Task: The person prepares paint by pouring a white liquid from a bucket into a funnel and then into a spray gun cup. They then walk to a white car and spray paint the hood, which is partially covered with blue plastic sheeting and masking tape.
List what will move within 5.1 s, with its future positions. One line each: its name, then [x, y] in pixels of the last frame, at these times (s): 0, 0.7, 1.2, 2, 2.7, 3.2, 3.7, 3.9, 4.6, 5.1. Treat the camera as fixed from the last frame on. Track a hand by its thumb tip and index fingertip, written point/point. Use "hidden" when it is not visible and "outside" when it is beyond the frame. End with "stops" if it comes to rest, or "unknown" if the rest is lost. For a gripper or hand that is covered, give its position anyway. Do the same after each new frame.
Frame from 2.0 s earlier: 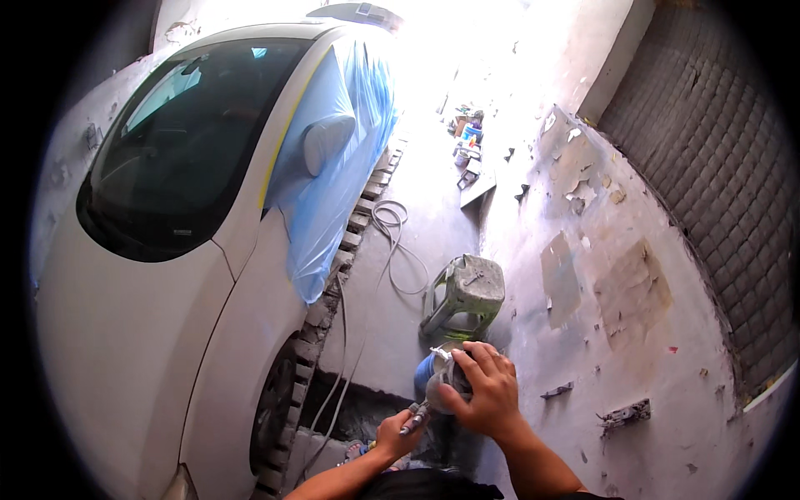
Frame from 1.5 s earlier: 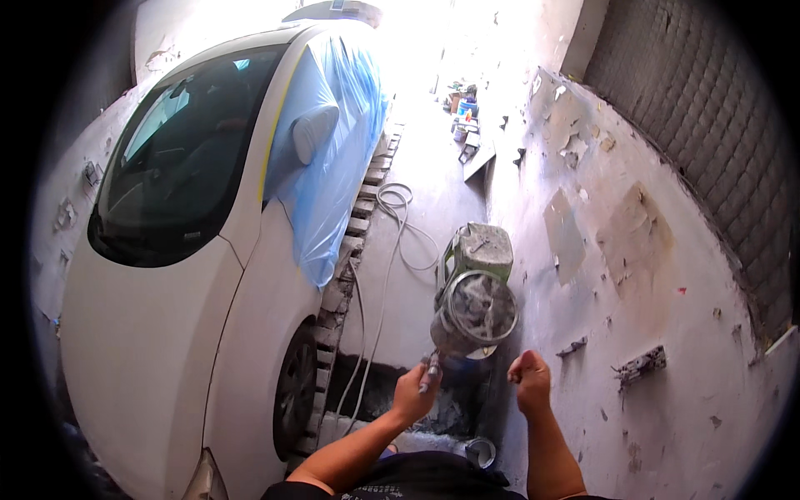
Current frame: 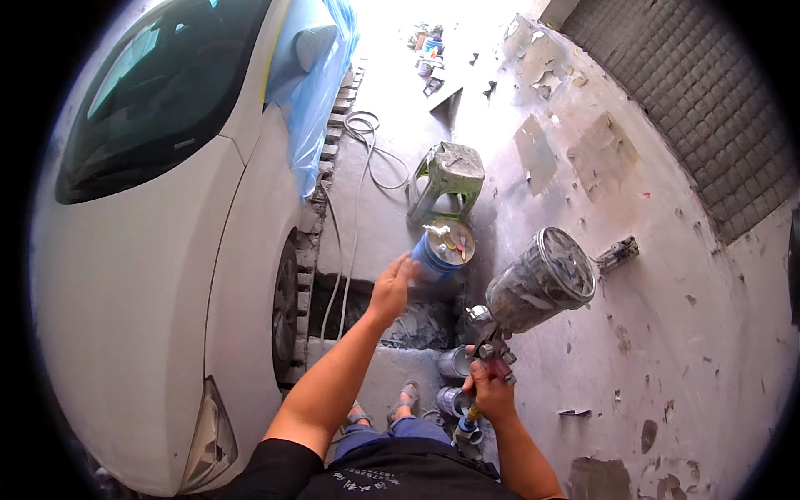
paint spray gun with cup: [502, 319] [502, 343] [520, 335] [520, 340] [511, 334] [501, 331] [501, 328] [502, 328] [580, 229] [640, 121]
long grey air hose: [350, 269] [350, 269] [350, 269] [350, 269] [350, 269] [350, 269] [350, 269] [350, 269] [417, 406] [386, 367]
left hand: [408, 262]/[414, 257] [418, 247]/[435, 262] [451, 349]/[447, 345] [495, 375]/[500, 358] [495, 366]/[494, 348] [487, 360]/[486, 346] [486, 359]/[484, 346] [488, 360]/[487, 342] [435, 407]/[430, 394] [348, 359]/[339, 356]
right hand: [473, 365]/[470, 352] [471, 390]/[468, 372] [487, 373]/[484, 372] [490, 376]/[484, 382] [486, 367]/[482, 367] [479, 364]/[475, 365] [478, 363]/[473, 364] [480, 363]/[475, 364] [546, 273]/[538, 259] [626, 147]/[622, 140]

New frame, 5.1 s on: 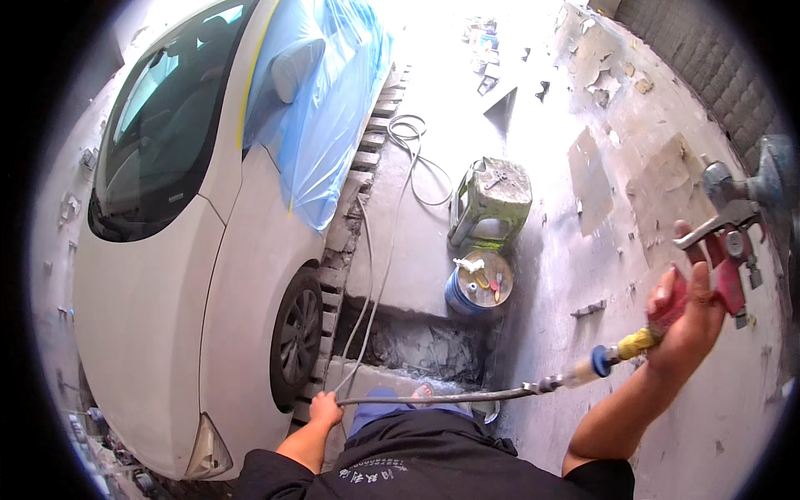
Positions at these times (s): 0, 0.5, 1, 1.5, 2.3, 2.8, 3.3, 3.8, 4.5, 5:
paint spray gun with cup: [744, 206] [630, 76] [560, 29] outside outside outside outside outside outside outside
long grey air hose: [400, 400] [406, 318] [416, 225] [427, 153] [431, 92] [433, 74] [444, 45] [441, 29] [450, 26] [445, 38]
left hand: [340, 406]/[333, 401] [341, 362]/[335, 366] [348, 271]/[338, 285] [379, 184]/[370, 197] [402, 107]/[397, 115] [420, 85]/[417, 90] [437, 53]/[435, 59] [442, 38]/[441, 43] [462, 38]/[462, 41] [460, 53]/[460, 55]
right hand: [707, 264]/[704, 234] [618, 98]/[617, 99] [545, 41]/[550, 48] [509, 6]/[515, 11] outside outside outside outside outside outside

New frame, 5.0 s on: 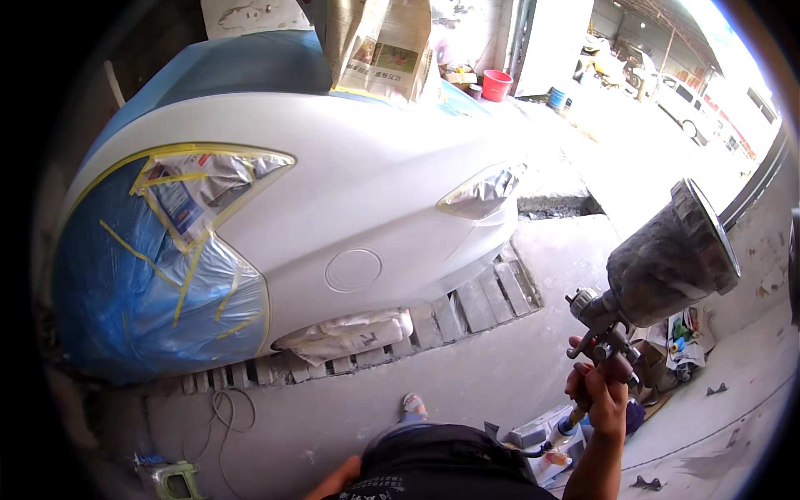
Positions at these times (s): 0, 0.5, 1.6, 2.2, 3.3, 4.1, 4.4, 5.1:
paint spray gun with cup: [615, 306] [613, 240] [592, 235] [550, 131] [523, 101] [310, 61] [383, 57] [369, 52]
long grey air hose: [406, 424] [432, 411] [570, 394] [424, 391] [432, 376] [401, 372] [411, 375] [410, 374]
left hand: [365, 468]/[364, 468] [389, 466]/[386, 465] [436, 473]/[429, 476] [392, 436]/[386, 442] [373, 424]/[369, 431] [335, 424]/[334, 430] [341, 423]/[340, 428] [341, 418]/[339, 423]
right hand: [595, 371]/[589, 342] [604, 297]/[600, 276] [600, 289]/[590, 275] [562, 203]/[553, 189] [536, 159]/[531, 153] [318, 133]/[335, 125] [398, 122]/[408, 122] [382, 107]/[397, 111]

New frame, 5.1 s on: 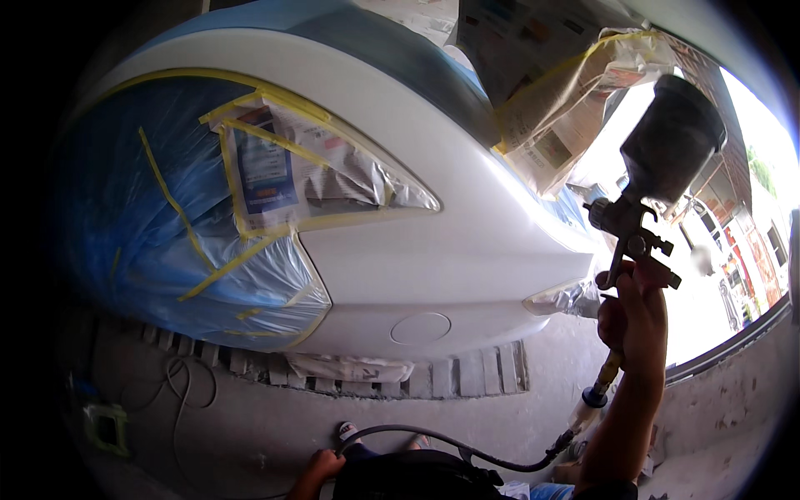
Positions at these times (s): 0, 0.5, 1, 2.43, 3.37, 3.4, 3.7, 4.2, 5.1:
paint spray gun with cup: [631, 206] [563, 42] [660, 187] [661, 184] [575, 118] [523, 102] [460, 13] [656, 123] [655, 150]
long grey air hose: [425, 432] [412, 414] [453, 441] [462, 444] [416, 419] [408, 419] [398, 402] [438, 426] [456, 448]
left hand: [343, 457]/[336, 459] [331, 457]/[326, 462] [348, 454]/[342, 455] [352, 449]/[345, 451] [327, 457]/[318, 459] [325, 458]/[316, 460] [318, 459]/[310, 461] [327, 453]/[319, 456] [334, 457]/[326, 458]
right hand: [627, 272]/[619, 269] [584, 128]/[558, 128] [665, 237]/[653, 241] [666, 226]/[652, 238] [572, 233]/[566, 208] [551, 225]/[544, 201] [468, 153]/[459, 136] [659, 181]/[646, 178] [663, 203]/[647, 202]

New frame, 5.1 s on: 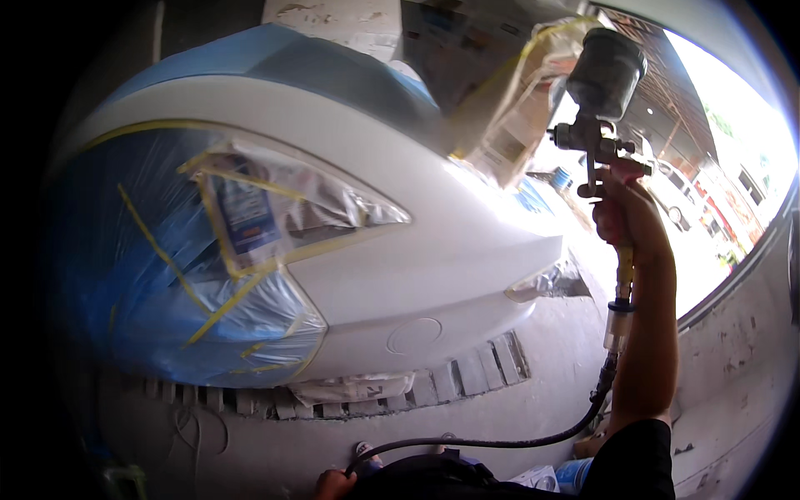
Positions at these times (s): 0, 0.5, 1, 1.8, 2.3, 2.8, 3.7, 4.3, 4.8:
paint spray gun with cup: [594, 129] [662, 248] [642, 217] [617, 192] [638, 214] [616, 177] [646, 237] [612, 181] [573, 150]
long grey air hose: [469, 442] [508, 441] [530, 428] [554, 400] [560, 386] [538, 396] [621, 372] [587, 310] [554, 291]
left hand: [354, 475]/[348, 478] [417, 466]/[403, 468] [440, 461]/[429, 463] [473, 434]/[465, 439] [508, 422]/[500, 428] [492, 445]/[485, 450] [541, 410]/[531, 417] [546, 384]/[541, 390] [581, 350]/[579, 357]
right hand: [609, 175]/[595, 177] [660, 274]/[657, 272] [648, 247]/[640, 243] [633, 219]/[625, 217] [645, 237]/[641, 239] [626, 209]/[616, 207] [651, 256]/[646, 253] [624, 201]/[612, 197] [580, 168]/[578, 172]

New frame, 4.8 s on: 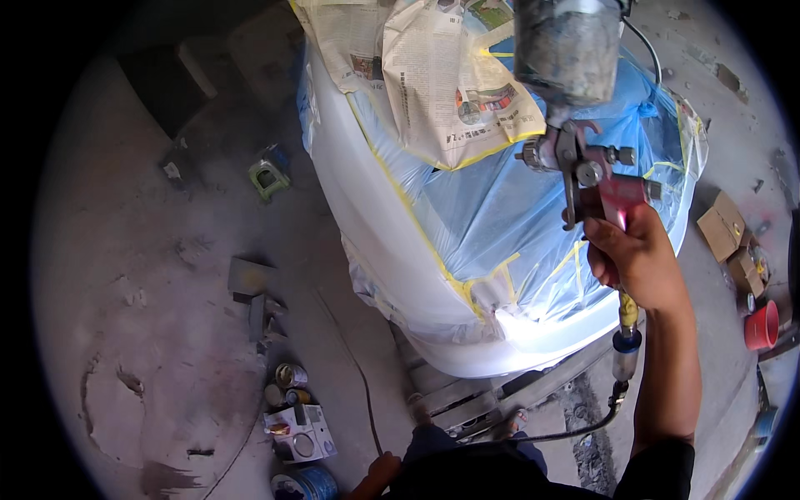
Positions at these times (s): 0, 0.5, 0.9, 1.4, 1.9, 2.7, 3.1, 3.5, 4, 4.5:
paint spray gun with cup: [570, 140] [560, 97] [623, 206] [619, 251] [573, 105] [650, 300] [673, 253] [697, 287] [683, 410] outside
long grey air hose: [519, 439] [522, 435] [542, 447] [565, 449] [530, 427] [590, 473] [555, 462] [559, 465] [478, 475] [391, 457]
left hand: [400, 466]/[395, 465] [428, 498]/[424, 499] [433, 493]/[425, 494] [451, 483]/[439, 484] [450, 494]/[438, 498] [454, 482]/[443, 482] [436, 491]/[424, 492] [422, 494]/[412, 496] [371, 484]/[365, 486] [317, 453]/[314, 454]
right hand: [588, 221]/[583, 231] [580, 162]/[577, 174] [642, 281]/[638, 285] [641, 312]/[631, 312] [587, 164]/[594, 183] [658, 350]/[649, 351] [682, 321]/[664, 302] [689, 359]/[679, 322] [626, 476]/[642, 435] outside

